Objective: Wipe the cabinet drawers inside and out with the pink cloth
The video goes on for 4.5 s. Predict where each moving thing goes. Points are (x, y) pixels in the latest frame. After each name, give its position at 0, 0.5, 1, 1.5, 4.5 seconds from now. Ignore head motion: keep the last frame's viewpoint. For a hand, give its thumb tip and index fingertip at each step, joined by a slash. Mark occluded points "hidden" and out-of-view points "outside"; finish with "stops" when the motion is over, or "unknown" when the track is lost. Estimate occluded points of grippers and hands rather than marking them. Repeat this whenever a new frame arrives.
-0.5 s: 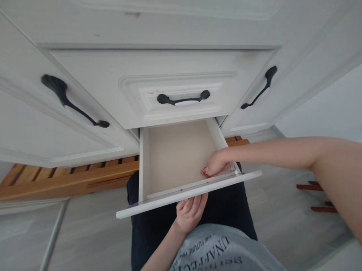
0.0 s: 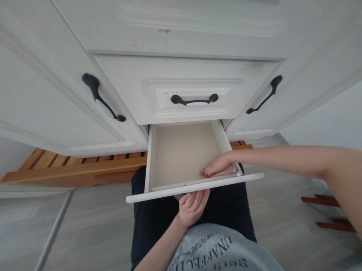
pink cloth: (217, 172) (217, 172) (152, 179) (168, 187) hidden
white drawer with black handle: (191, 167) (193, 167) (194, 164) (189, 165) (194, 136)
left hand: (202, 197)/(208, 192) (201, 198)/(208, 193) (202, 197)/(208, 192) (198, 198)/(207, 194) (193, 152)/(197, 140)

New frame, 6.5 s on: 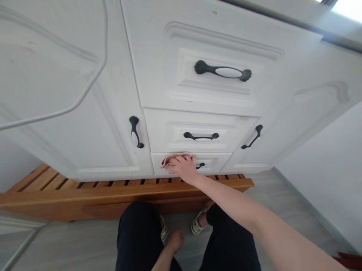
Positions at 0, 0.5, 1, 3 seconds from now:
pink cloth: (176, 161) (228, 164) (179, 164) (162, 174)
right hand: (171, 168)/(167, 169) (224, 168)/(221, 168) (173, 172)/(168, 168) (161, 175)/(151, 171)

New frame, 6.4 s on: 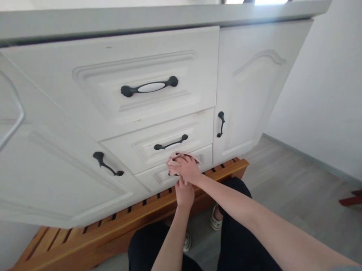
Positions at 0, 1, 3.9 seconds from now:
pink cloth: (181, 161) hidden (233, 202)
white drawer with black handle: (169, 139) (169, 139) (177, 160)

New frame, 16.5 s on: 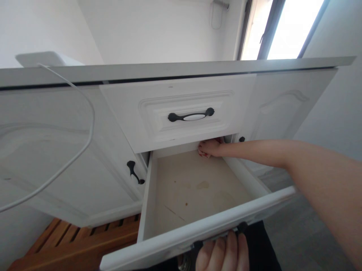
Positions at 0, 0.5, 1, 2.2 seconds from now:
pink cloth: (207, 148) (239, 202) (163, 193) (164, 203)
white drawer with black handle: (199, 207) (198, 209) (207, 204) (207, 203)
left hand: (235, 235)/(240, 236) (237, 245)/(242, 238) (242, 253)/(242, 240) (239, 249)/(242, 239)
right hand: (198, 154)/(198, 151) (249, 204)/(238, 205) (161, 194)/(152, 174) (176, 205)/(163, 209)

